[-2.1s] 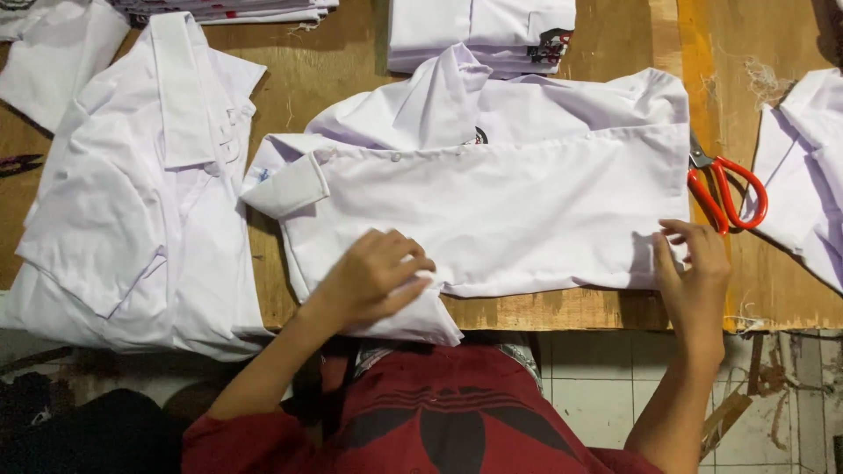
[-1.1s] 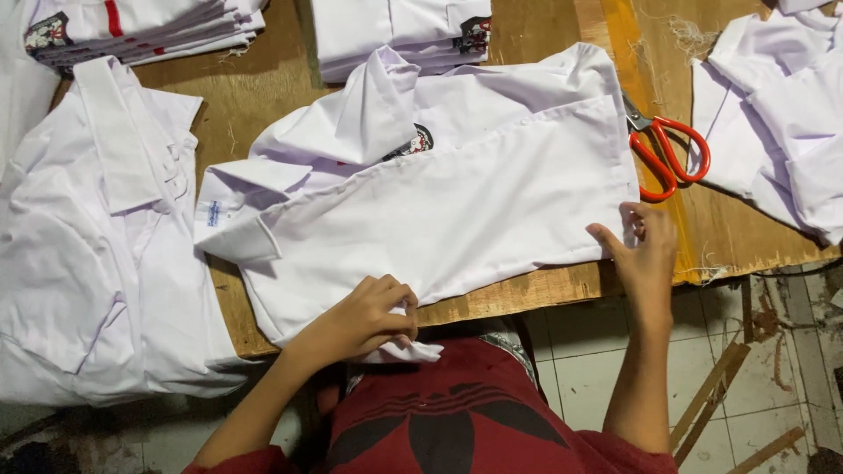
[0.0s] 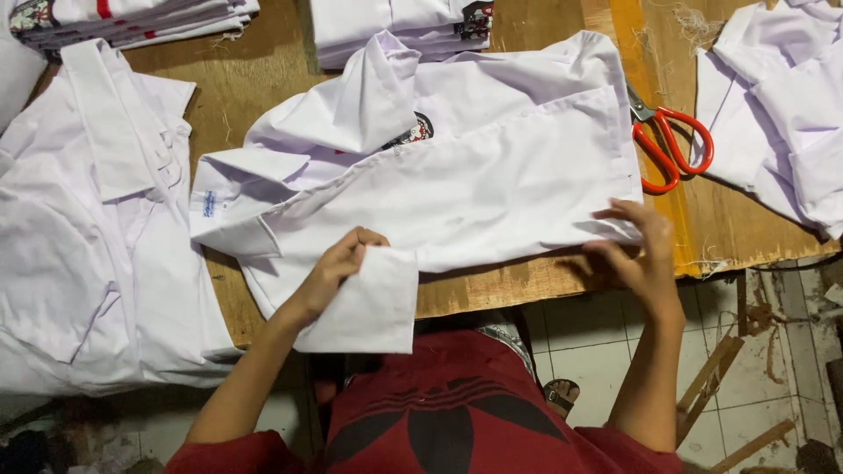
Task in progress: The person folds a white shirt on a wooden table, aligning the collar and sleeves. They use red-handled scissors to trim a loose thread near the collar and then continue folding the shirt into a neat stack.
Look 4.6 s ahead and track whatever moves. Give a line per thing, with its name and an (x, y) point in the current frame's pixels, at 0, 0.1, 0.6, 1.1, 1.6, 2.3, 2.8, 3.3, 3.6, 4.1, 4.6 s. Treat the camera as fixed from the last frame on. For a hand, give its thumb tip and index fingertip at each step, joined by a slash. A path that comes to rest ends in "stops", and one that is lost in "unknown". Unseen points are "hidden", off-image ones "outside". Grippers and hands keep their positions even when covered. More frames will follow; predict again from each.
white short-sleeved shirt with chest badge: (428, 178) (428, 173) (424, 158) (423, 173) (422, 186) (417, 185) (424, 172) (429, 207) (423, 204) (422, 216) (441, 183)
left hand: (367, 247)/(380, 251) (356, 255)/(360, 244) (327, 185)/(347, 210) (358, 230)/(388, 234) (314, 236)/(279, 183) (317, 264)/(321, 244) (294, 194)/(292, 209) (296, 312)/(338, 287) (297, 310)/(336, 288) (260, 330)/(286, 328) (294, 150)/(294, 115)
right hand: (587, 247)/(611, 201) (564, 265)/(559, 227) (582, 220)/(621, 169) (644, 197)/(654, 171) (605, 167)/(596, 155) (590, 169)/(576, 136) (689, 181)/(625, 166) (611, 311)/(565, 272) (614, 302)/(574, 278) (656, 316)/(650, 300) (636, 155)/(671, 118)

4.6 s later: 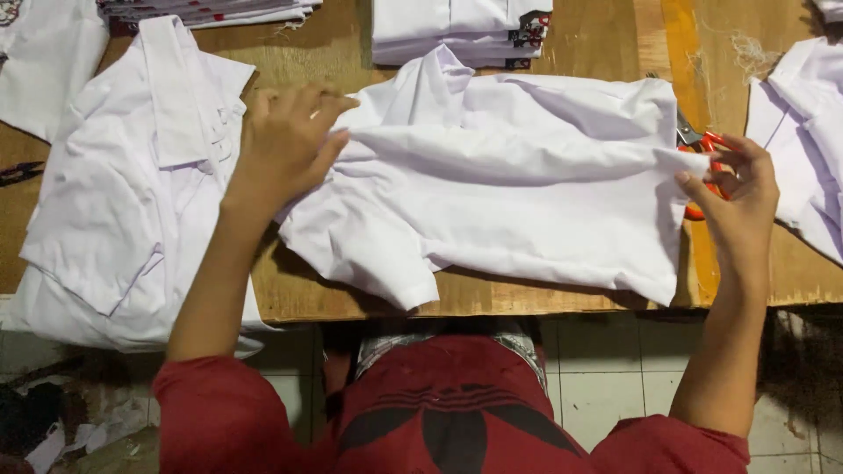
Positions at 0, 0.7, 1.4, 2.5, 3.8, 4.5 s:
white short-sleeved shirt with chest badge: (481, 182) (471, 204) (475, 201) (472, 189) (480, 188) (478, 194)
left hand: (345, 134)/(350, 101) (318, 381)/(396, 367) (325, 164)/(333, 158) (297, 46)/(291, 79) (423, 195)/(438, 170) (334, 235)/(355, 198)
right hand: (681, 175)/(722, 141) (684, 210)/(696, 189) (653, 155)/(671, 167) (691, 49)/(696, 76) (499, 207)/(488, 174) (530, 188)/(542, 183)

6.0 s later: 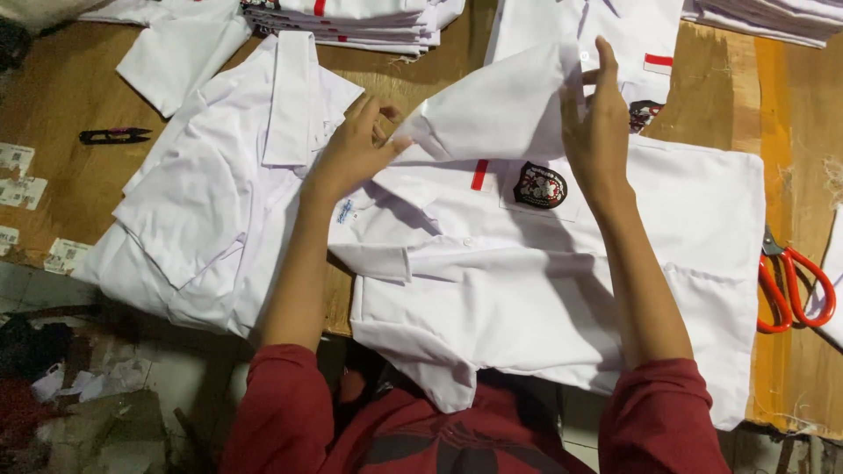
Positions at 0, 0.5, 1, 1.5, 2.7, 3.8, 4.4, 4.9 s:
white short-sleeved shirt with chest badge: (543, 257) (546, 251) (551, 244) (549, 254) (552, 248) (561, 246) (560, 244) (569, 243)
left hand: (409, 138)/(398, 120) (422, 268)/(415, 236) (439, 188)/(418, 208) (424, 200)/(413, 223) (427, 193)/(412, 221) (428, 179)/(432, 184) (442, 192)/(449, 163) (474, 196)/(491, 169)
right hand: (569, 85)/(600, 42) (427, 209)/(431, 211) (437, 196)/(446, 195) (435, 209)/(441, 212) (438, 207)/(442, 209) (461, 181)/(467, 172) (460, 186)/(466, 185) (478, 198)/(482, 199)

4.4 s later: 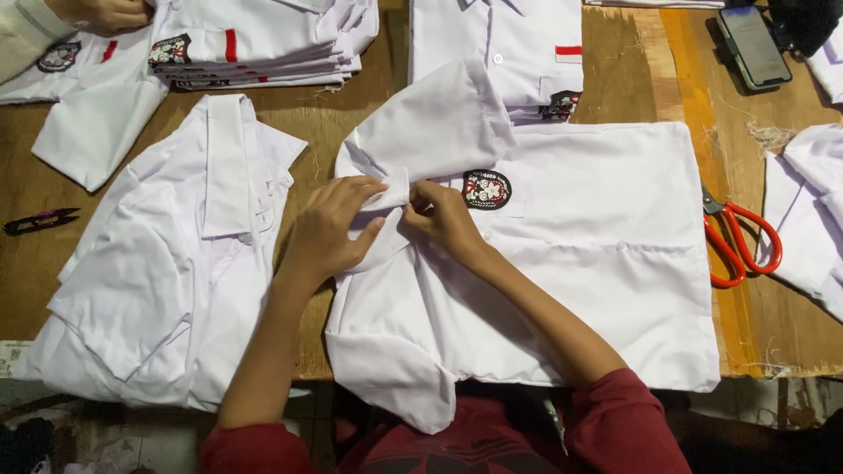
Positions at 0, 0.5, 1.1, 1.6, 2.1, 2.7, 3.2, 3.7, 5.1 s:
left hand: (383, 221)/(384, 191) (417, 218)/(428, 189) (423, 220)/(420, 206) (415, 220)/(421, 203) (413, 223)/(411, 201) (411, 230)/(420, 216) (400, 228)/(414, 218) (410, 268)/(400, 257) (379, 246)/(367, 256)
right hand: (405, 208)/(412, 206) (424, 217)/(428, 217) (424, 219)/(428, 220) (428, 222)/(429, 222) (429, 222)/(423, 213) (427, 236)/(424, 226) (424, 246)/(425, 240) (415, 241)/(416, 238) (407, 241)/(404, 235)

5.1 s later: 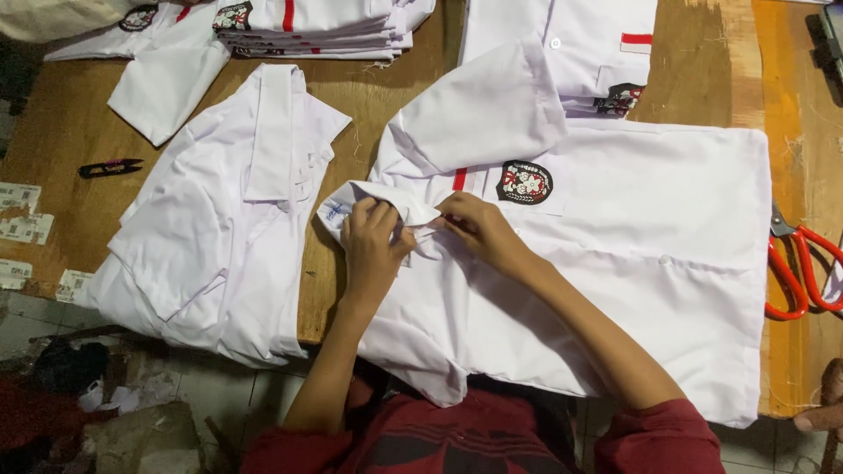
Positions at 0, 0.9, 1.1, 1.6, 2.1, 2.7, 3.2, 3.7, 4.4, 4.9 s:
left hand: (408, 228)/(396, 236) (384, 205)/(373, 228) (387, 207)/(369, 228) (389, 207)/(372, 227) (394, 208)/(374, 222) (393, 207)/(371, 229) (396, 218)/(357, 243) (405, 222)/(378, 234) (441, 222)/(429, 218) (435, 221)/(427, 222)
right hand: (437, 226)/(434, 220) (601, 276)/(608, 248) (656, 266)/(665, 249) (652, 274)/(663, 254) (708, 240)/(711, 250) (738, 247)/(726, 259) (725, 322)/(703, 267) (466, 235)/(462, 230) (453, 229)/(455, 223) (445, 231)/(448, 226)

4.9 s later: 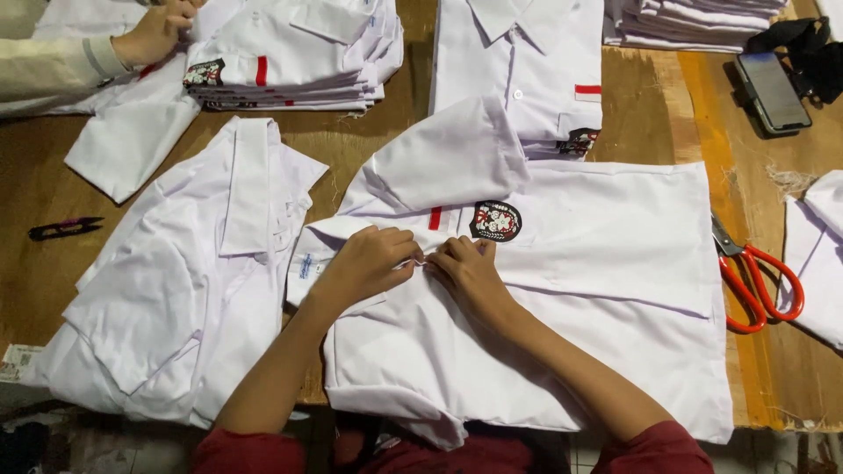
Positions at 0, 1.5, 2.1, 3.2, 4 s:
left hand: (416, 261)/(409, 262) (423, 267)/(418, 267) (428, 265)/(430, 250) (453, 279)/(455, 272) (484, 281)/(482, 277)
right hand: (427, 269)/(429, 264) (434, 275)/(431, 263) (438, 266)/(440, 267) (505, 272)/(505, 265) (493, 269)/(498, 263)

